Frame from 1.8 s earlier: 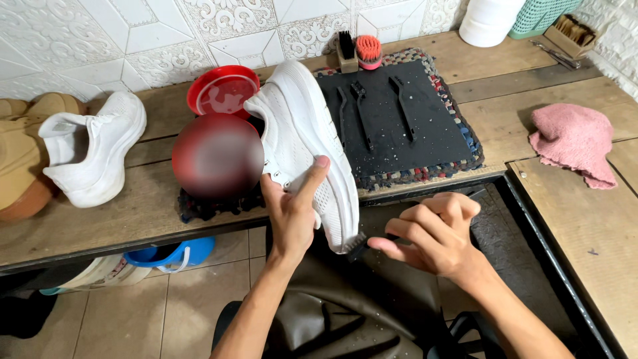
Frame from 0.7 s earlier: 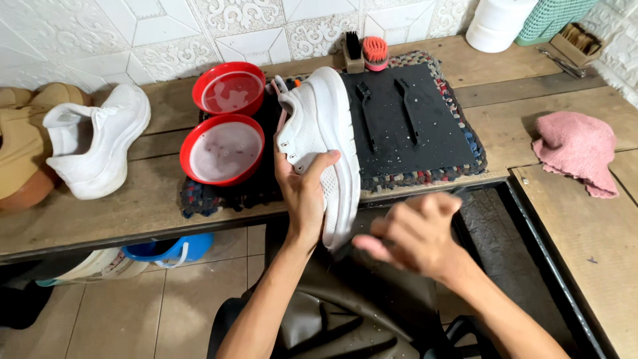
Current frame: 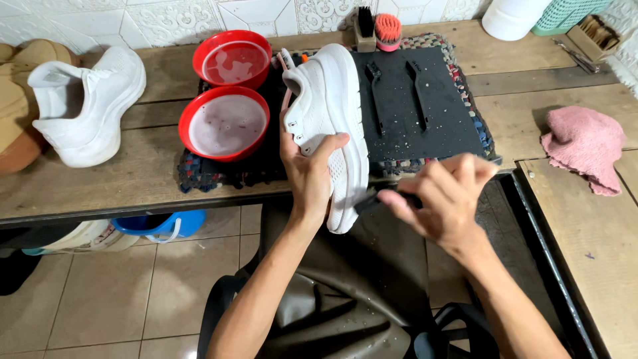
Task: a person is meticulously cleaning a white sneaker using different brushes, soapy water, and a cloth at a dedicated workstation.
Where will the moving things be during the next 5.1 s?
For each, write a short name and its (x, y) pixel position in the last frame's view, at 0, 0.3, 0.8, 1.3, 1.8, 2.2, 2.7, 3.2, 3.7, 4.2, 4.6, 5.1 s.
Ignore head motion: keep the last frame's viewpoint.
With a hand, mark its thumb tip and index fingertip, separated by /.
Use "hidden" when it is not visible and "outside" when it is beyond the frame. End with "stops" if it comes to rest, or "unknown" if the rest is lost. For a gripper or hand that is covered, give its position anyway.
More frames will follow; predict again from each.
white sneaker: (329, 135) (331, 135) (335, 134) (337, 138) (339, 143) (339, 144) (343, 149) (340, 149) (340, 148) (347, 149) (343, 144) (356, 135)
black brush with pale bristles: (404, 196) (385, 223) (390, 232) (392, 230) (402, 215) (400, 216) (400, 209) (398, 194) (398, 191) (398, 197) (449, 147) (406, 186)
left hand: (348, 129)/(306, 88) (349, 129)/(302, 84) (355, 134)/(315, 91) (357, 137)/(322, 98) (360, 152)/(330, 113) (359, 154)/(332, 123) (359, 168)/(333, 135) (349, 169)/(326, 141) (338, 163)/(324, 143) (340, 162)/(333, 142) (334, 155)/(328, 141) (349, 150)/(347, 130)
right hand: (384, 194)/(402, 188) (360, 232)/(377, 227) (365, 241)/(382, 238) (368, 236)/(386, 229) (375, 221)/(394, 213) (375, 224)/(392, 217) (379, 214)/(396, 208) (373, 197)/(390, 192) (372, 191)/(390, 188) (370, 198)/(387, 196) (430, 137)/(437, 152) (384, 187)/(399, 189)

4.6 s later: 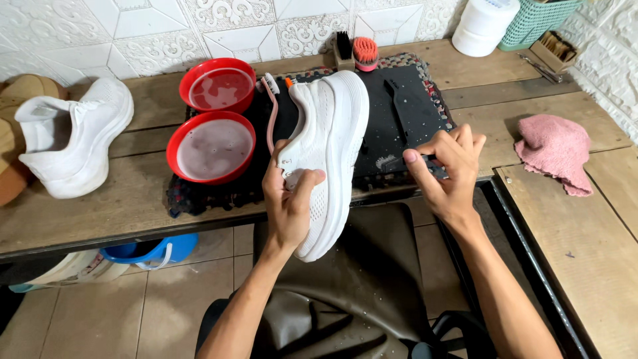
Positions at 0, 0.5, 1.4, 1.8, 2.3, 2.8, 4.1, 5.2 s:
white sneaker: (325, 162) (337, 153) (314, 133) (309, 125) (309, 124) (322, 147) (340, 161) (341, 171)
black brush with pale bristles: (424, 160) (387, 198) (378, 231) (370, 231) (378, 228) (393, 203) (387, 203) (375, 211)
left hand: (317, 173)/(311, 160) (331, 167)/(328, 148) (308, 136)/(295, 122) (305, 133)/(297, 118) (304, 137)/(296, 118) (320, 154)/(320, 141) (329, 175)/(332, 157) (329, 185)/(331, 174)
right hand: (405, 152)/(414, 165) (366, 201)/(381, 201) (352, 236)/(369, 233) (348, 234)/(365, 234) (357, 230)/(375, 230) (372, 203)/(390, 203) (364, 203)/(386, 208) (349, 215)/(371, 214)

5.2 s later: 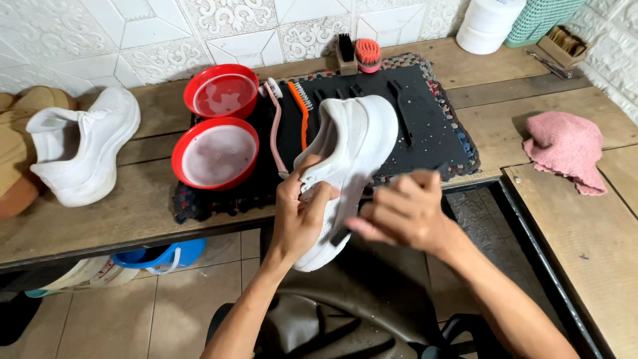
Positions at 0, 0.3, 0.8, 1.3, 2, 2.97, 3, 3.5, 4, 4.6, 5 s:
white sneaker: (344, 175) (338, 179) (313, 152) (305, 143) (315, 149) (310, 147) (310, 149) (315, 154) (342, 168) (340, 178) (331, 186)
black brush with pale bristles: (379, 215) (389, 171) (353, 243) (350, 244) (374, 229) (391, 226) (392, 220) (385, 214) (399, 191) (388, 210) (411, 159)
left hand: (332, 189)/(335, 178) (327, 192)/(331, 176) (305, 160)/(305, 140) (299, 149)/(296, 138) (309, 162)/(303, 146) (303, 160)/(299, 148) (304, 161)/(300, 148) (311, 166)/(310, 154) (333, 182)/(332, 175) (322, 197)/(326, 182) (317, 203)/(319, 189)
right hand: (353, 220)/(376, 218) (366, 178)/(389, 178) (333, 246)/(350, 246) (327, 249)/(345, 251) (348, 237)/(367, 236) (365, 225)/(382, 230) (368, 220)/(386, 224) (365, 211)/(382, 215) (378, 186)/(397, 193) (356, 219)/(385, 221) (387, 154)/(406, 161)

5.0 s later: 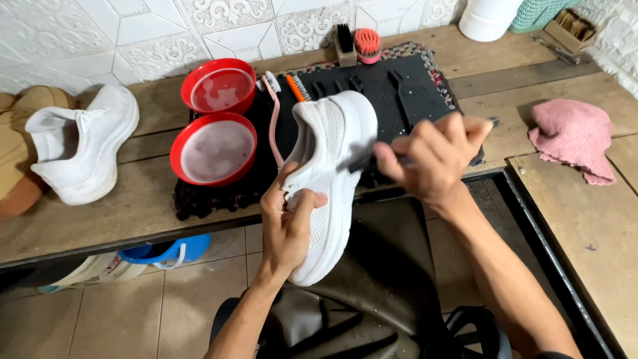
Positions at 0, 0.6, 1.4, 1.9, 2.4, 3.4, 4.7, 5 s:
white sneaker: (329, 182) (303, 175) (277, 186) (293, 183) (323, 198) (292, 154) (287, 131) (289, 131)
black brush with pale bristles: (404, 152) (371, 186) (391, 87) (393, 107) stops
pink cloth: (572, 137) (572, 137) (572, 137) (576, 119) (402, 158) (371, 261) (406, 218) (344, 252)
left hand: (315, 198)/(317, 184) (294, 190)/(286, 177) (266, 203)/(242, 169) (284, 196)/(259, 164) (317, 207)/(301, 195) (271, 170)/(268, 171) (262, 141)/(268, 133) (266, 142)/(261, 138)
right hand: (383, 148)/(404, 154) (351, 182)/(369, 190) (388, 92)/(400, 104) (554, 134)/(569, 129) (375, 189)/(359, 164) (379, 242)/(344, 234) (414, 219)/(404, 194) (351, 280)/(320, 266)

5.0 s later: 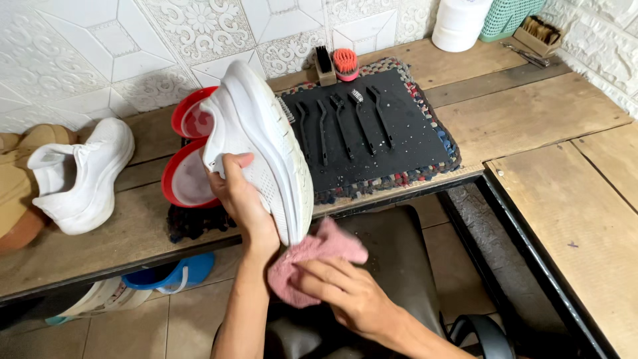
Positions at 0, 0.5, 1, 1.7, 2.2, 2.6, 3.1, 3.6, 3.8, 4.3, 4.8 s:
white sneaker: (262, 152) (279, 145) (283, 150) (267, 162) (270, 160) (267, 160) (267, 155) (280, 142) (270, 174) (282, 176) (279, 205)
pink cloth: (314, 261) (316, 213) (306, 223) (317, 233) (325, 225) (287, 279) (304, 235) (297, 199) (300, 272) (320, 226) (314, 159)
left hand: (240, 163)/(237, 159) (261, 161)/(310, 145) (271, 173)/(265, 175) (242, 163)/(247, 142) (250, 148)/(252, 150) (238, 161)/(256, 142) (254, 171)/(279, 139) (270, 194)/(271, 175) (241, 188)/(264, 159) (254, 196)/(251, 200) (262, 199)/(277, 164)
right hand: (328, 289)/(299, 277) (327, 245)/(293, 233) (315, 275)/(285, 249) (328, 248)/(314, 239) (342, 257)/(320, 235) (313, 285)/(293, 273) (321, 276)/(286, 269) (307, 240)/(275, 238) (323, 269)/(301, 273) (321, 248)/(295, 234) (324, 207)/(291, 190)

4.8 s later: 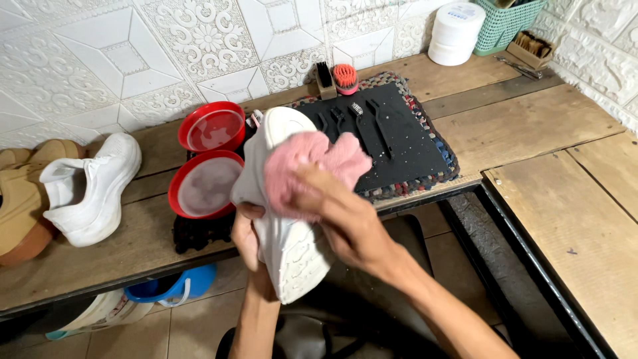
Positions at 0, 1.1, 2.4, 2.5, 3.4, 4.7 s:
white sneaker: (281, 214) (289, 214) (327, 252) (324, 255) (311, 266) (293, 260)
black detailing brush: (339, 121) (339, 121) (339, 121) (339, 121) (339, 121) (303, 158)
pink cloth: (314, 170) (374, 237) (402, 185) (467, 132) (498, 129) (498, 129)
left hand: (265, 208)/(279, 175) (263, 216)/(280, 182) (299, 239)/(303, 216) (291, 237)/(300, 220) (276, 241)/(290, 238) (271, 229)/(278, 225)
right hand: (324, 215)/(293, 199) (391, 211)/(373, 200) (425, 175)/(412, 163) (475, 116)/(471, 111) (333, 132)/(349, 133) (310, 149)/(317, 150)

